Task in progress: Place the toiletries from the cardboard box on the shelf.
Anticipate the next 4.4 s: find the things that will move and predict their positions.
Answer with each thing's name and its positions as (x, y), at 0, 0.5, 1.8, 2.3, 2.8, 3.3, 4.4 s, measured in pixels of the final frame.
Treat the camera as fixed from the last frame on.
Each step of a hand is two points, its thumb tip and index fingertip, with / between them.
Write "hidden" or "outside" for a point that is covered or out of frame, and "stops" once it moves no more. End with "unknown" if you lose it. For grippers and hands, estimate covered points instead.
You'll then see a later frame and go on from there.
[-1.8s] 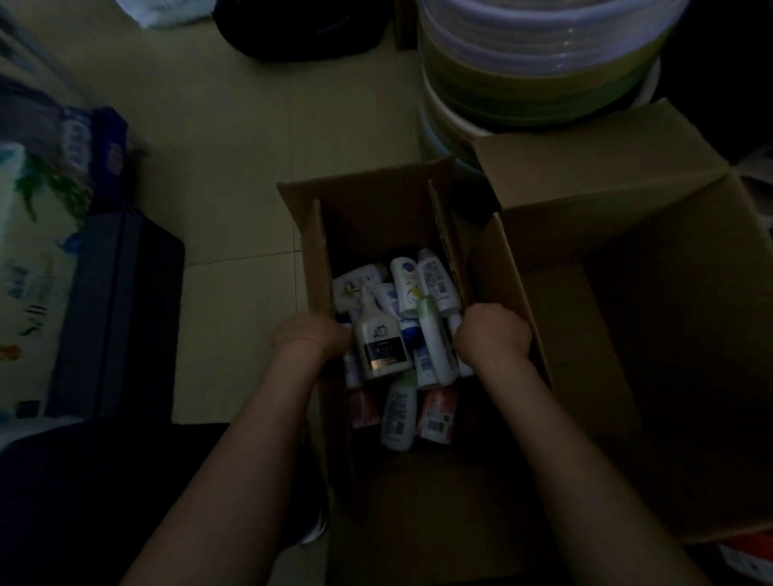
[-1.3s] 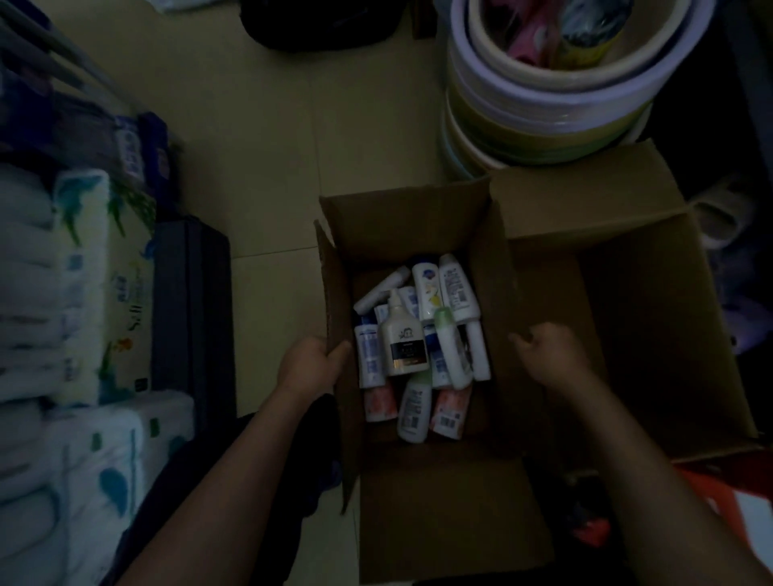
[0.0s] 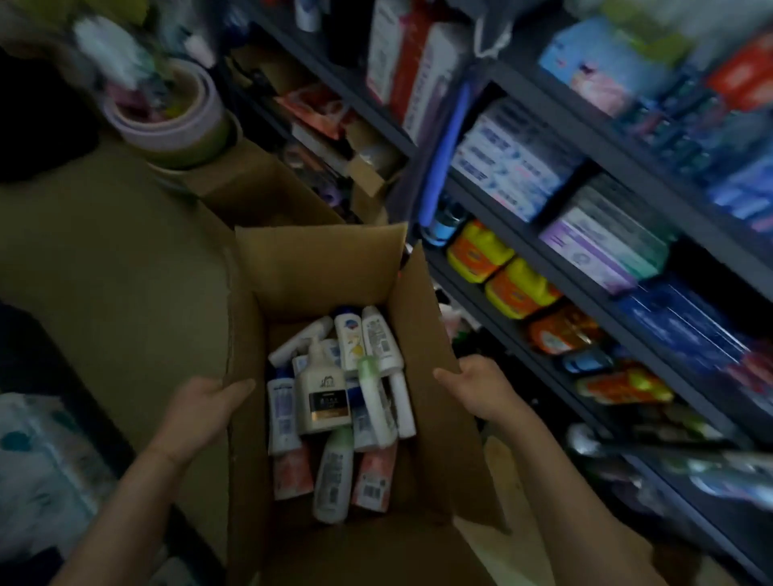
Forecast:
open cardboard box: (344, 405) outside outside outside outside outside outside
cream pump bottle with black label: (322, 390) (322, 390) (322, 390) (322, 390) (322, 390) outside hidden
left hand: (257, 381)/(252, 411) (413, 554)/(387, 574) outside outside outside outside unknown
right hand: (433, 370)/(439, 386) (604, 582)/outside (765, 580)/outside (746, 552)/(768, 563) outside/(679, 584) outside/(631, 583) unknown

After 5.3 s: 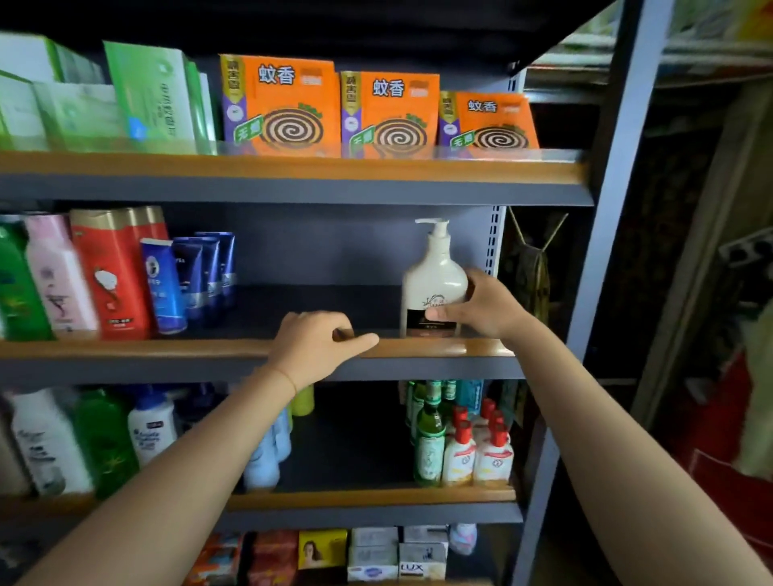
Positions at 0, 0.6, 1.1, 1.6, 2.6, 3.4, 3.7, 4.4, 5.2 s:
cream pump bottle with black label: (434, 288) (493, 283) (501, 281) (506, 290) stops
white Safeguard bottle with blue cap: outside outside outside outside outside outside outside (310, 346) (244, 283)
left hand: (377, 333)/(350, 347) (418, 326)/(402, 334) (419, 326)/(403, 334) (161, 511)/(166, 524) outside outside outside (275, 343)/(284, 328) (206, 353)/(214, 321)
right hand: (428, 320)/(443, 283) (453, 299)/(514, 258) (469, 302)/(527, 263) (209, 418)/(213, 423) outside outside outside (288, 388)/(296, 360) (236, 306)/(258, 292)

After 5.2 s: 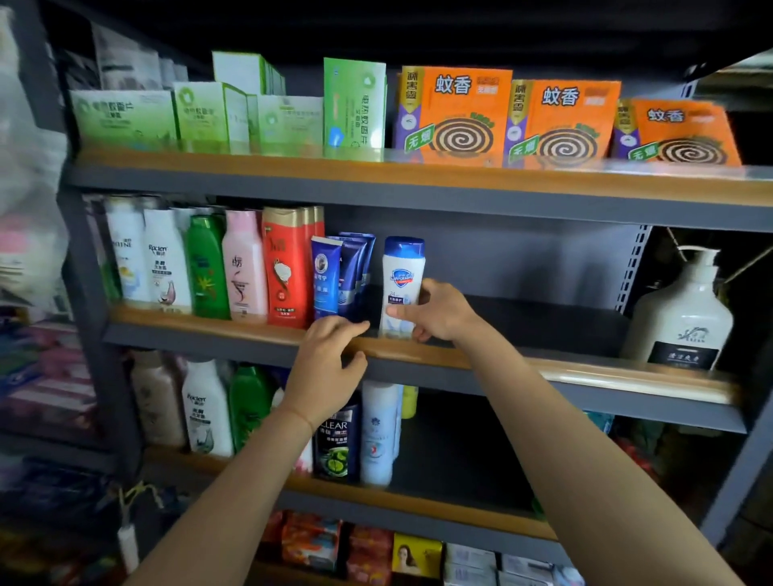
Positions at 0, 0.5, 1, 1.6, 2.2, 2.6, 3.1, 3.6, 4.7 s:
white Safeguard bottle with blue cap: (401, 288) (389, 289) (356, 302) (356, 302) (356, 302) (356, 302) (356, 302) (356, 302) (389, 287)
Safeguard bottle with lemon label: outside outside outside outside outside outside outside (236, 447) (421, 287)
left hand: (358, 351)/(365, 321) (354, 353)/(365, 322) (199, 527)/(207, 519) outside outside outside outside (241, 395)/(260, 392) (403, 310)/(379, 281)
right hand: (387, 309)/(402, 297) (373, 314)/(394, 295) (250, 447)/(266, 468) outside outside outside outside (214, 465)/(220, 448) (408, 300)/(417, 281)

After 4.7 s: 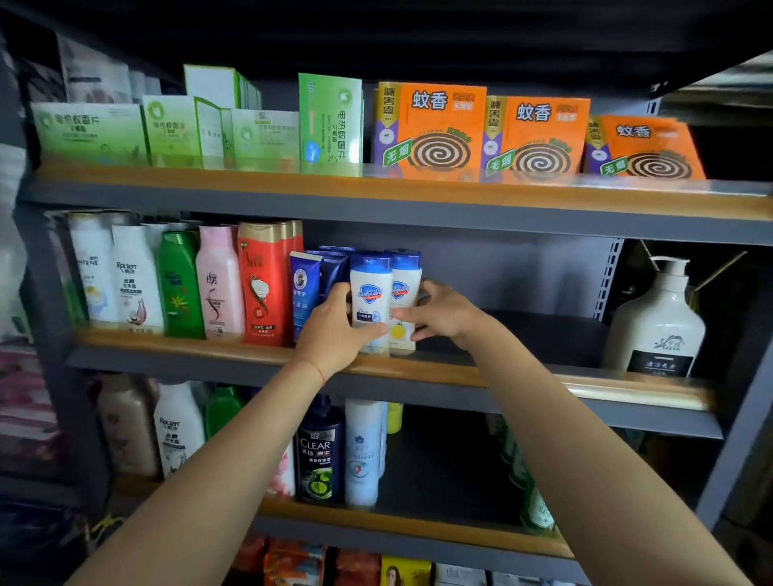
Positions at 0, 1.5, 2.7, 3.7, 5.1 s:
white Safeguard bottle with blue cap: (371, 302) hidden hidden (398, 275) (398, 275)
Safeguard bottle with lemon label: (403, 301) hidden hidden (413, 282) (413, 282)
Safeguard bottle with lavender label: outside outside outside (411, 307) (383, 302)
left hand: (385, 326)/(360, 297) outside outside (347, 315)/(351, 295) (378, 325)/(376, 295)
right hand: (390, 314)/(399, 295) outside outside (381, 346)/(393, 313) (375, 335)/(401, 310)

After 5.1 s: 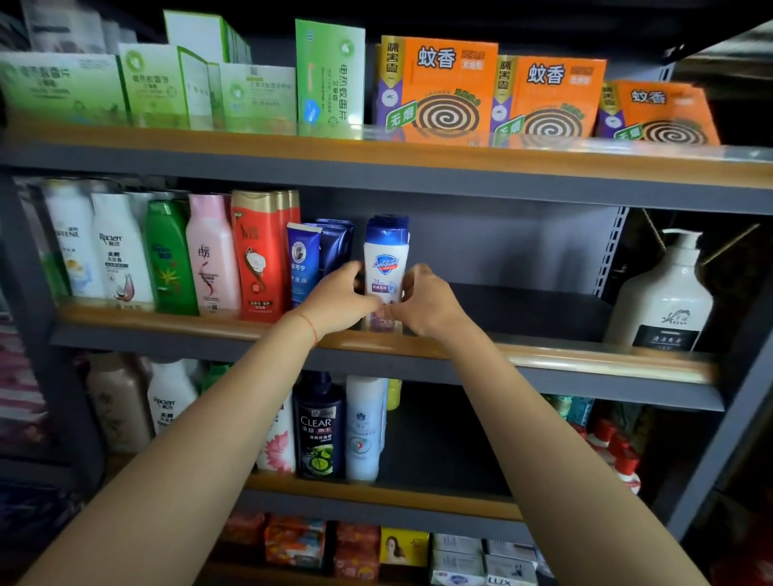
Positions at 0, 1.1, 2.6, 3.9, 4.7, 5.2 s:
white bottle with green cap: outside outside outside (458, 290) (453, 291) (421, 446)
left hand: (381, 301)/(378, 270) outside outside (390, 361)/(392, 327) (387, 362)/(390, 324) (351, 488)/(353, 464)
right hand: (377, 311)/(404, 286) outside outside (448, 317)/(454, 292) (444, 322)/(452, 288) (411, 469)/(417, 440)

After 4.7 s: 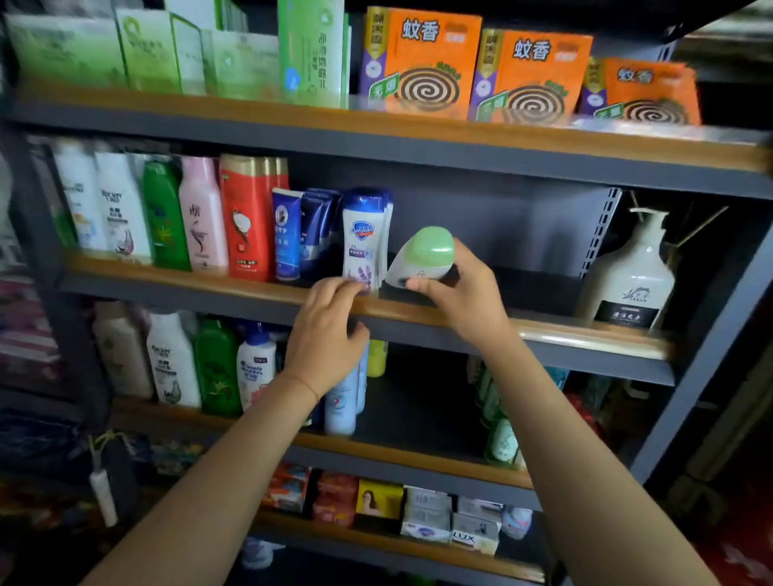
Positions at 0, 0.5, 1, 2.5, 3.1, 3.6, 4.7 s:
white bottle with green cap: (420, 260) (390, 405) (389, 405) hidden hidden hidden (394, 406)
white bottle with green cap: hidden hidden hidden outside outside outside (449, 408)
left hand: (356, 322)/(361, 288) (325, 439)/(329, 420) (322, 451)/(329, 427) outside outside outside (399, 421)/(387, 388)
right hand: (408, 287)/(416, 255) (377, 423)/(383, 396) (381, 420)/(390, 401) outside outside outside (439, 426)/(448, 401)

